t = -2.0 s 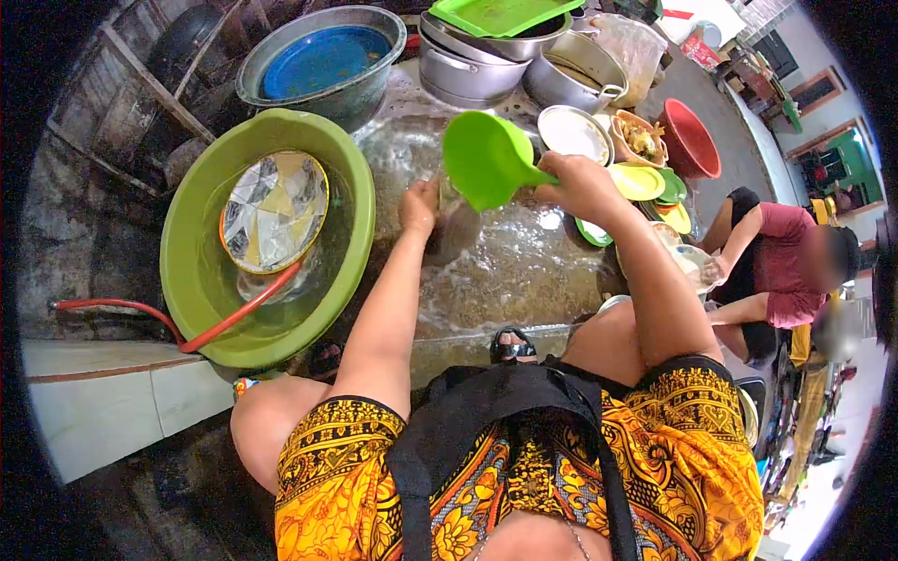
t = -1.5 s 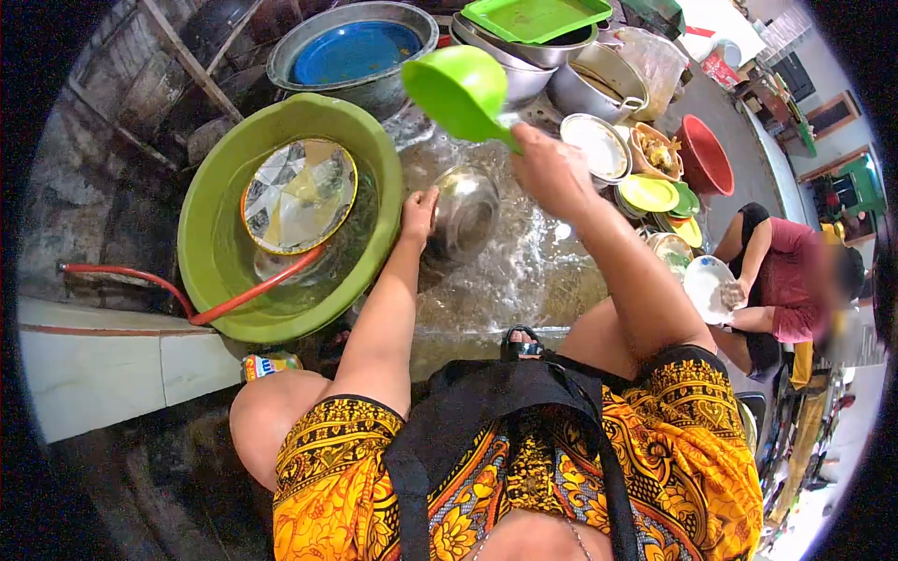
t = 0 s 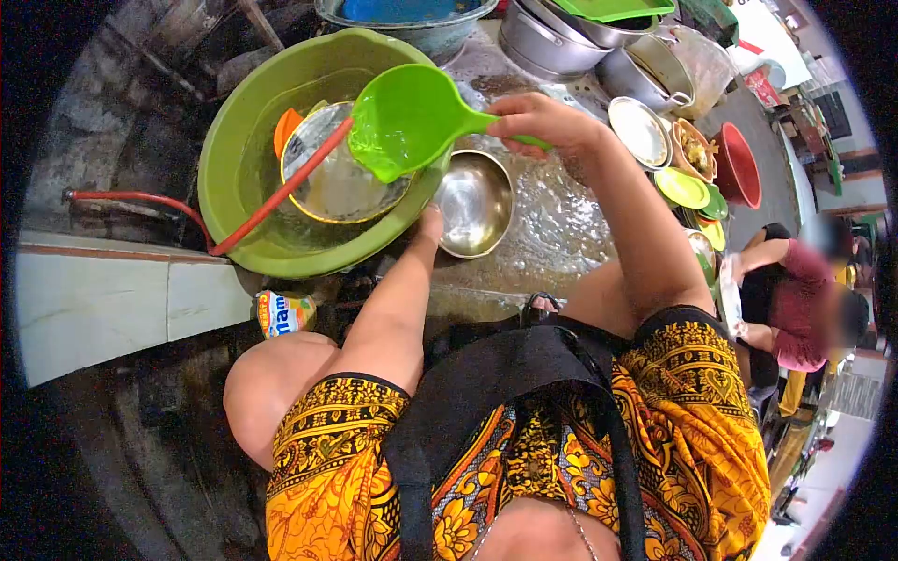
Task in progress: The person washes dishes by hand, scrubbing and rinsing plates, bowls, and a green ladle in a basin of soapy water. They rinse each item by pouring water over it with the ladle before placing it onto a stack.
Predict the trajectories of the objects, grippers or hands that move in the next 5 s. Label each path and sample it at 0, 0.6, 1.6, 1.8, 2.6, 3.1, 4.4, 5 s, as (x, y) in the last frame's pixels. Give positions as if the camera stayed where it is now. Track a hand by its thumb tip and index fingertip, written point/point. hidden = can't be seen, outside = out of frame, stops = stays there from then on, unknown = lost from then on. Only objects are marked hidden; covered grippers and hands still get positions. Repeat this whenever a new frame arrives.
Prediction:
green plastic ladle: (413, 121) (532, 164) (618, 96) (625, 175) (558, 255) stops
stainless steel bowl: (470, 203) (494, 207) (518, 179) (524, 189) (710, 278) (743, 401) hidden hidden
left hand: (432, 201)/(426, 197) (471, 185)/(467, 167) (517, 167)/(529, 156) (515, 165)/(532, 149) (722, 258)/(730, 260) (758, 425)/(765, 429) (289, 170)/(286, 163) (306, 187)/(301, 191)
right hand: (492, 132)/(484, 133) (602, 184)/(598, 183) (671, 164)/(671, 161) (666, 213)/(671, 220) (713, 309)/(749, 292) (766, 442)/(778, 433) (760, 338)/(771, 314) (384, 164)/(374, 129)

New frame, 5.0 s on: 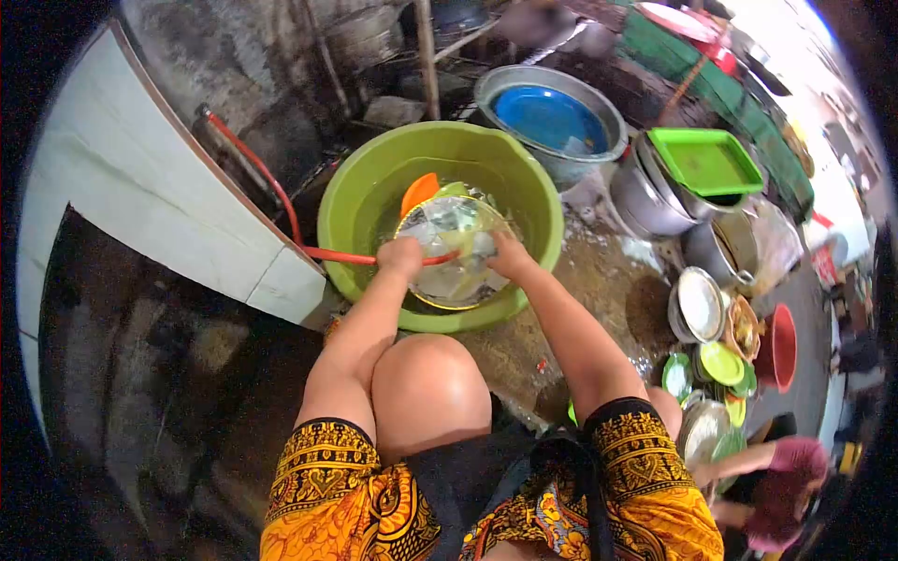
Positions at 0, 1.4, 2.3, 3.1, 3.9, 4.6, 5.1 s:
patterned plate with yellow rim: (453, 251) (693, 313) outside hidden hidden hidden hidden
left hand: (418, 250)/(410, 251) (446, 265)/(447, 252) (441, 251)/(437, 242) (412, 229)/(406, 224) (295, 117)/(270, 118) (233, 102)/(218, 109) (268, 107)/(253, 107)
right hand: (489, 264)/(492, 231) (706, 367)/(716, 360) unknown

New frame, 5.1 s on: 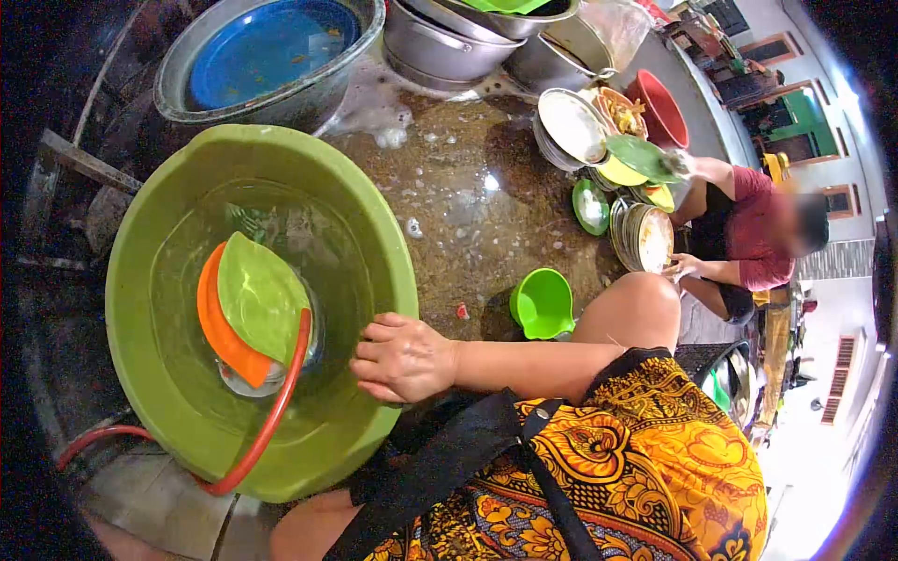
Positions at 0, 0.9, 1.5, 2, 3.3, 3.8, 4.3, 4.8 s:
small green plastic plates: (591, 206) (591, 206) (591, 206) (590, 207) (478, 264) stops
metal spoon: hidden hidden hidden hidden hidden (581, 211) (494, 258) (490, 262)
right hand: (370, 386)/(375, 372) (423, 393)/(402, 377) (594, 235)/(590, 239) (590, 227)/(595, 224) (587, 206)/(594, 196) (568, 234)/(573, 231) (514, 263)/(511, 254) (587, 314)/(580, 302)

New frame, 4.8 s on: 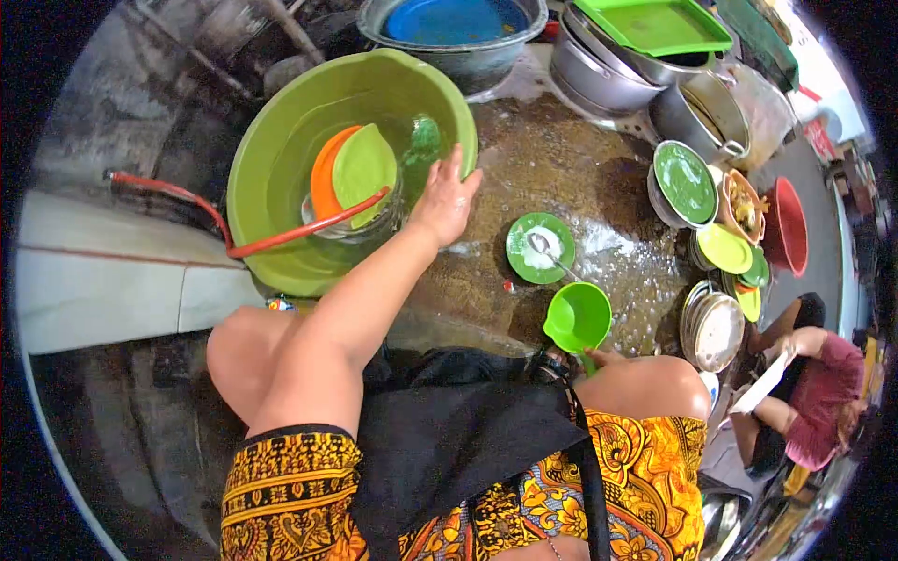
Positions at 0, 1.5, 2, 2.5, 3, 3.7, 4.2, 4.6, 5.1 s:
green plastic ladle: (578, 318) (382, 117) (560, 234) (528, 315) (539, 284) (588, 193) (520, 103) (399, 125) (394, 156)
small green plastic plates: (540, 247) (540, 247) (540, 247) (485, 262) (494, 243) (531, 234) (396, 81) (356, 174) (334, 171)
left hand: (461, 196)/(479, 173) (481, 188)/(483, 166) (539, 230)/(548, 205) (493, 287)/(509, 274) (491, 293)/(497, 287) (543, 202)/(536, 196) (391, 75)/(382, 70) (392, 187)/(391, 169) (370, 212)/(366, 195)
right hand: (608, 350)/(612, 342) (444, 151)/(456, 158) (616, 309)/(628, 308) (608, 350)/(624, 326) (600, 343)/(614, 313) (647, 268)/(647, 253) (575, 196)/(588, 182) (438, 171)/(441, 169) (426, 185)/(433, 182)

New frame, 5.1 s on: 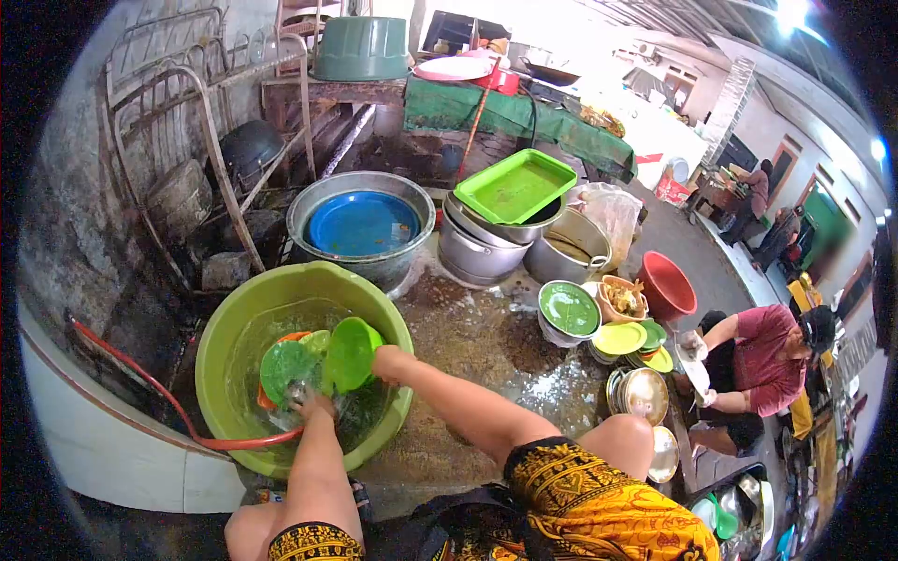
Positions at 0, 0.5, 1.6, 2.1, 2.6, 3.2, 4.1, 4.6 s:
green plastic ladle: (351, 353) (456, 330) (525, 373) (531, 323) (555, 335) (562, 378) (538, 441) (538, 441)
small white bowl with red flowers: (481, 425) (481, 425) (483, 412) (500, 363) (331, 311) (321, 362) stops
left hand: (328, 405)/(320, 391) (422, 333)/(419, 317) (470, 394)/(470, 389) (489, 363)/(498, 351) (317, 313)/(306, 300) (317, 355)/(298, 356) (416, 368)/(401, 348) (412, 370)/(401, 347)
right hand: (380, 374)/(383, 371) (504, 372)/(504, 362) (562, 387)/(560, 379) (575, 351)/(570, 340) (591, 365)/(595, 347) (606, 386)/(605, 383) (564, 358)/(562, 360) (567, 332)/(559, 333)

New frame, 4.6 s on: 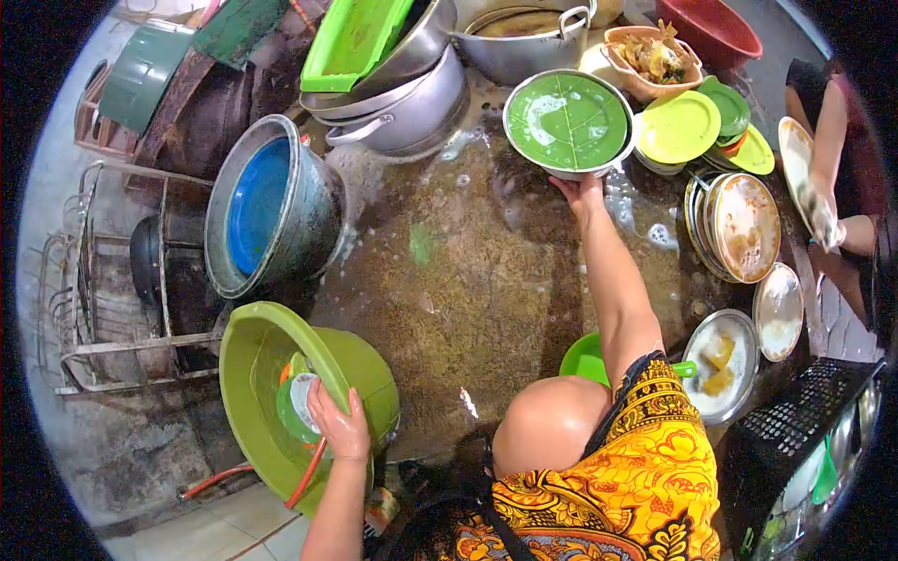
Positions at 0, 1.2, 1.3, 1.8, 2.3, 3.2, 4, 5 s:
green leaf-pattern plate with metal dish: (567, 122) (575, 127) (574, 126) (572, 132) (522, 217) (462, 336) stops
white bowl with blue pattern: hidden hidden hidden hidden (589, 135) (581, 136) (466, 291) (453, 354)
right hand: (587, 156)/(579, 156) (622, 147)/(625, 148) (615, 150)/(620, 144) (605, 175)/(621, 150) (578, 247)/(582, 204) (583, 167)/(604, 155) (518, 279)/(510, 246) (597, 150)/(599, 144)

